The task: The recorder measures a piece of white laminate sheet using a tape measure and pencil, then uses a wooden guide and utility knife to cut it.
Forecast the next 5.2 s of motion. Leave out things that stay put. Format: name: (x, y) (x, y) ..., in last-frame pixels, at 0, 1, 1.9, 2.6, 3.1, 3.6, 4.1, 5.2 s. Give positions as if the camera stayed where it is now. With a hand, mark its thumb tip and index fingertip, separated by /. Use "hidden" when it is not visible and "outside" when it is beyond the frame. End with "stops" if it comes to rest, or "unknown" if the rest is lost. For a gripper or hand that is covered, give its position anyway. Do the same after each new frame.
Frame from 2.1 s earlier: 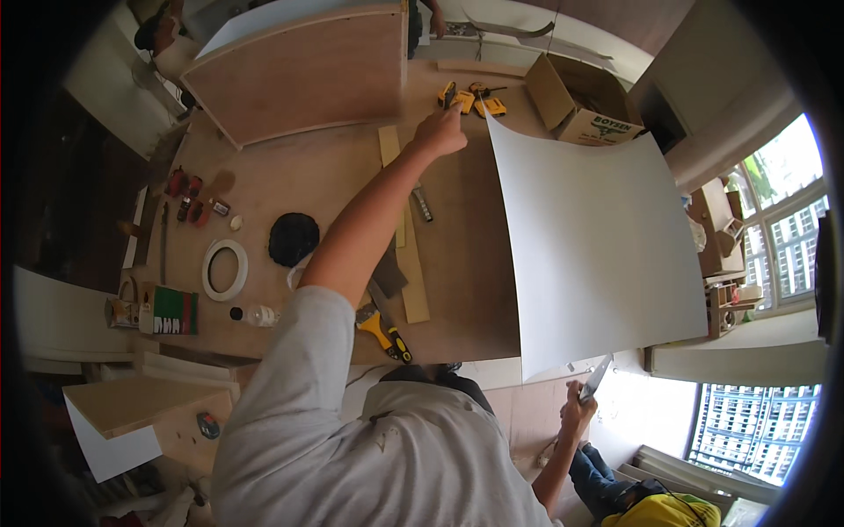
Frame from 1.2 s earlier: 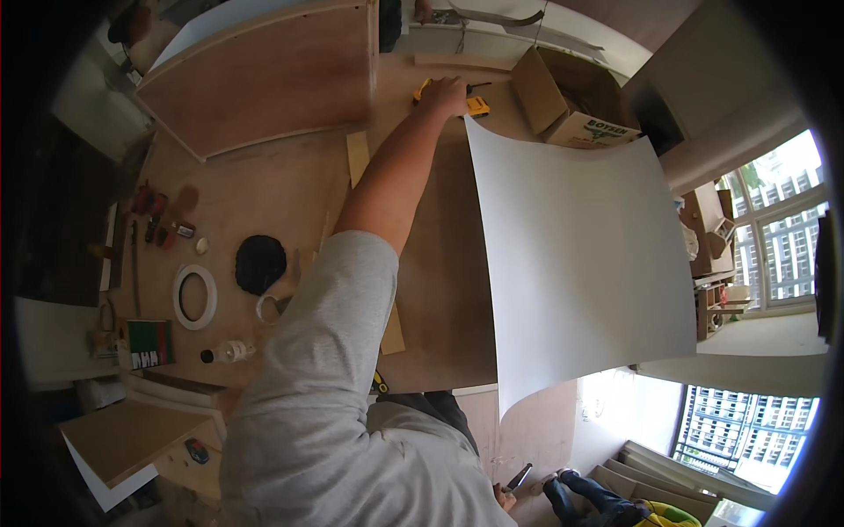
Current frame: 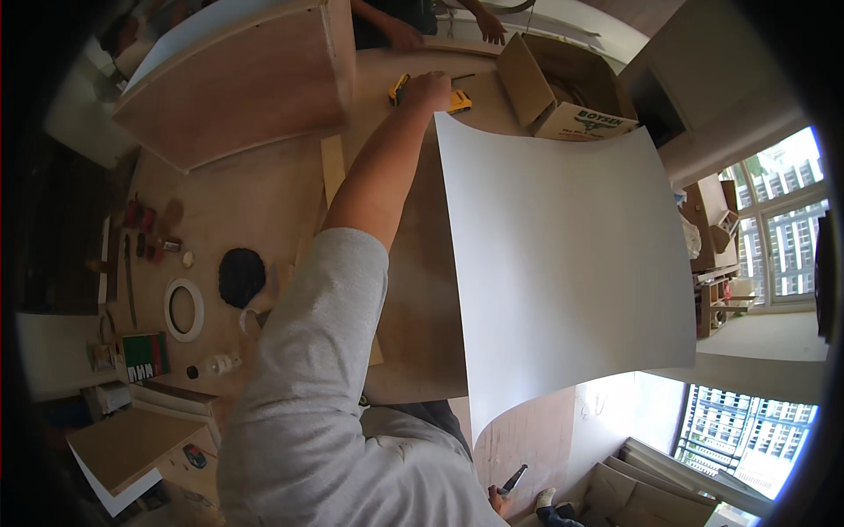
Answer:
white laminate sheet: (561, 257) (561, 257) (561, 257) (561, 257) (553, 288) (532, 284) stops
long wooden guide plank: (455, 45) (455, 45) (489, 283) (518, 305) (495, 281) (490, 281) (478, 282) (498, 276)
metal utility knife: (512, 481) (518, 461) (560, 461) (552, 457) (533, 420) (537, 424) (523, 442) (533, 429)
left hand: (440, 94)/(440, 84) (436, 25)/(461, 46) (510, 357)/(527, 329) (527, 371)/(528, 362) (422, 271)/(384, 246) (390, 253)/(379, 253) (389, 264)/(404, 235) (490, 234)/(479, 204)
right hand: (492, 483)/(491, 487) (489, 475)/(491, 478) (554, 462)/(536, 449) (528, 445)/(531, 433) (517, 423)/(512, 425) (519, 420)/(514, 416) (507, 433)/(502, 429) (517, 422)/(511, 424)

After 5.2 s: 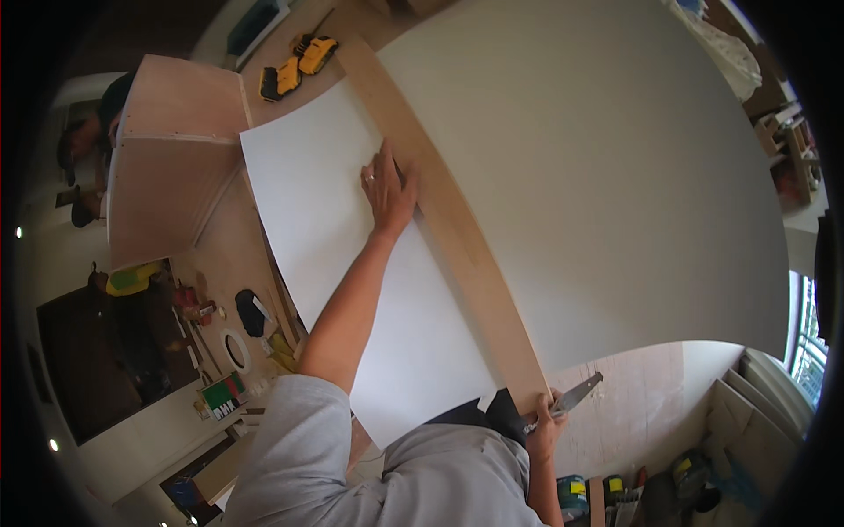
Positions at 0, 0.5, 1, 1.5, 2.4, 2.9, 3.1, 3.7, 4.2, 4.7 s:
long wooden guide plank: (446, 211) (428, 202) (427, 206) (434, 203) (447, 227) (449, 239) (450, 245) (449, 241) (449, 241) (436, 237)
metal utility knife: (570, 398) (551, 426) (563, 403) (565, 402) (565, 396) (558, 399) (556, 402) (559, 394) (573, 383) (594, 373)
left hand: (417, 163)/(386, 137) (431, 154)/(390, 143) (407, 170)/(390, 147) (401, 151)/(377, 132) (395, 137)/(370, 118) stops
right hand: (543, 391)/(541, 392) (528, 412)/(538, 408) (545, 399)/(549, 399) (542, 397)/(542, 400) (541, 389)/(546, 388) (533, 394)/(540, 394) (532, 393)/(539, 393) (535, 390)/(541, 389) (541, 381)/(558, 372) (572, 365)/(576, 369)

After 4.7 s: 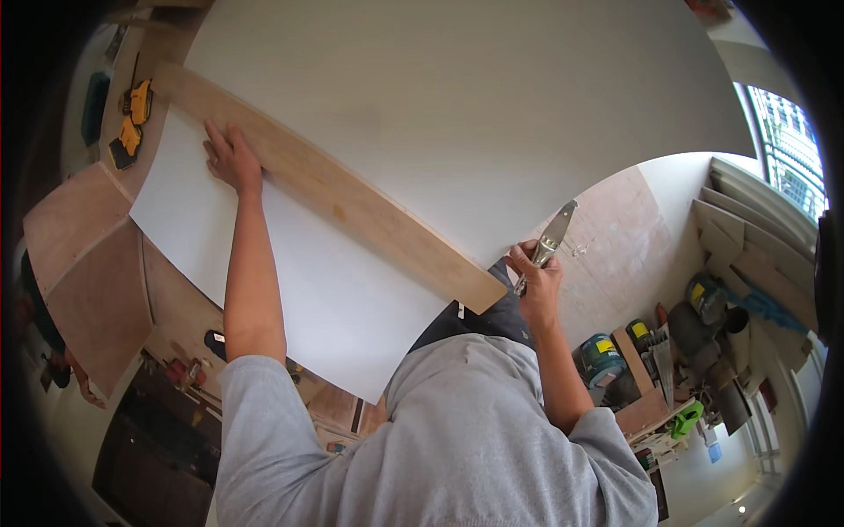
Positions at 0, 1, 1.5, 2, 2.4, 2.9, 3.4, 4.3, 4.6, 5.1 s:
long wooden guide plank: (327, 184) (314, 174) (312, 157) (316, 155) (317, 169) (318, 166) (289, 150) (294, 148) (300, 167) (310, 165)
metal utility knife: (547, 242) (535, 234) (533, 251) (536, 244) (528, 248) (526, 246) (512, 282) (514, 280) (504, 274) (511, 277)
left hand: (234, 120)/(208, 118) (227, 109)/(202, 106) (237, 105)/(210, 101) (233, 103)/(206, 100) (229, 99)/(203, 97) (224, 101)/(201, 98) (226, 103)/(200, 101) (232, 101)/(206, 98) (226, 104)/(199, 101) (227, 105)/(202, 98)
right hand: (519, 243)/(526, 245) (503, 236)/(505, 238) (499, 250)/(505, 238) (495, 256)/(497, 238) (491, 265)/(498, 228) (487, 264)/(496, 225) (482, 285)/(482, 271) stops

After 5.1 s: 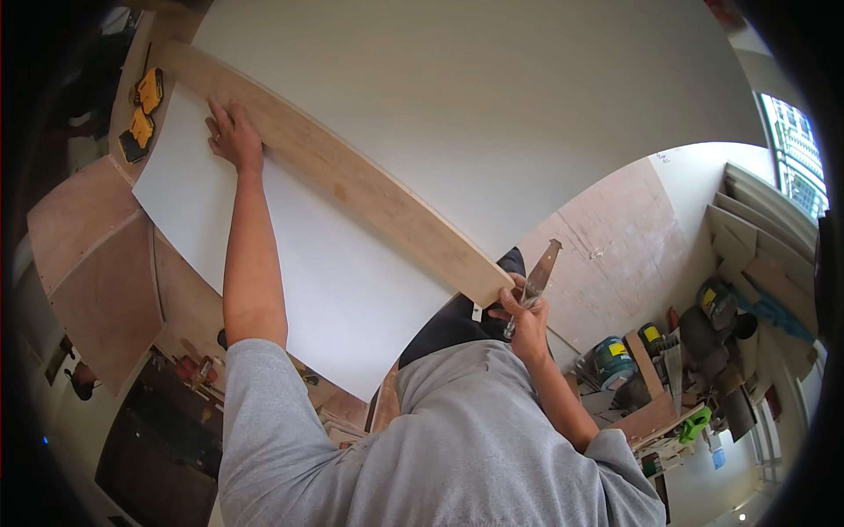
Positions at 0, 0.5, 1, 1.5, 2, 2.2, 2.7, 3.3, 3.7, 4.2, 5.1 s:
long wooden guide plank: (332, 162) (332, 164) (330, 160) (314, 133) (303, 122) (296, 122) stops
metal utility knife: (535, 281) (535, 280) (548, 283) (477, 201) (267, 33) (220, 38) (211, 45) (214, 46) (213, 45) (212, 46) (242, 61)
left hand: (243, 99)/(217, 92) (238, 97)/(216, 91) (246, 91)/(236, 79) (259, 89)/(236, 86) (260, 94)/(235, 89) stops
right hand: (505, 285)/(501, 274) (504, 285)/(501, 275) (521, 308)/(522, 312) (494, 187)/(483, 215) (268, 38)/(289, 40) (222, 45)/(238, 42) (211, 52)/(228, 45) (222, 53)/(231, 48) (222, 53)/(231, 47) (222, 53)/(232, 49) (257, 82)/(267, 68)

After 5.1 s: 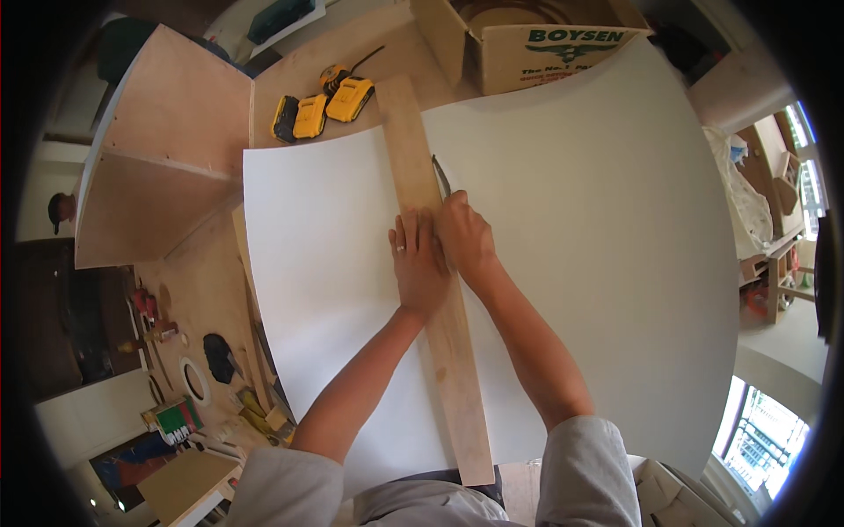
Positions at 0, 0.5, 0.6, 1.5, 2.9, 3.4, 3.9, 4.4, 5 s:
metal utility knife: (444, 183) (432, 132) (430, 130) (426, 130) (430, 130) (429, 135) (448, 211) (443, 178) (458, 257)
right hand: (440, 215)/(456, 213) (432, 144)/(443, 154) (430, 142)/(441, 152) (426, 153)/(435, 153) (430, 144)/(440, 153) (431, 158)/(441, 159) (448, 239)/(460, 247) (445, 206)/(453, 209) (465, 289)/(473, 294)

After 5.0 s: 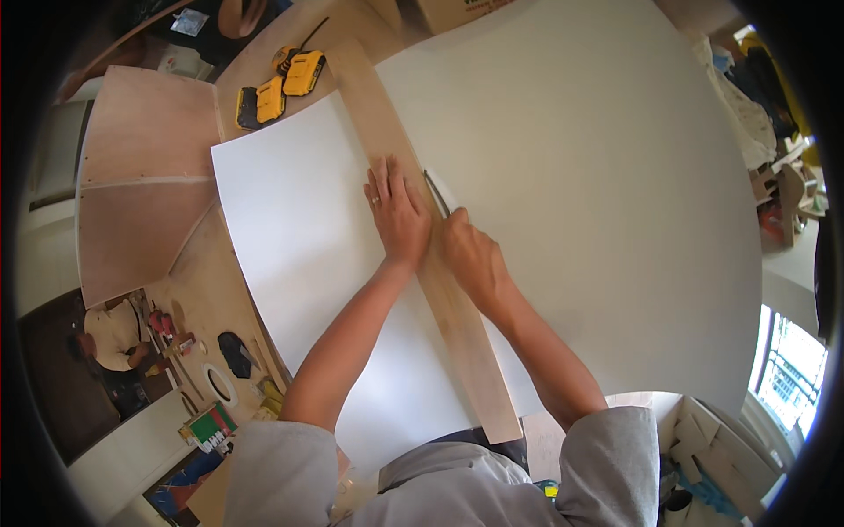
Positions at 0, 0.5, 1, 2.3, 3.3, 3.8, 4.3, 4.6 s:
metal utility knife: (439, 199) (452, 237) (412, 141) (427, 178) (472, 287) (469, 284) (448, 214) (470, 274)
left hand: (411, 182)/(395, 156) (404, 182)/(390, 157) (424, 185)/(395, 155) (408, 178)/(392, 153) (405, 176)/(394, 153) (443, 265)/(432, 238) (463, 272)/(438, 241) (450, 266)/(437, 240)
right hand: (453, 230)/(462, 234) (466, 267)/(475, 273) (416, 168)/(429, 171) (438, 206)/(449, 211) (486, 319)/(493, 327) (475, 310)/(488, 312) (454, 241)/(467, 243) (481, 302)/(488, 304)

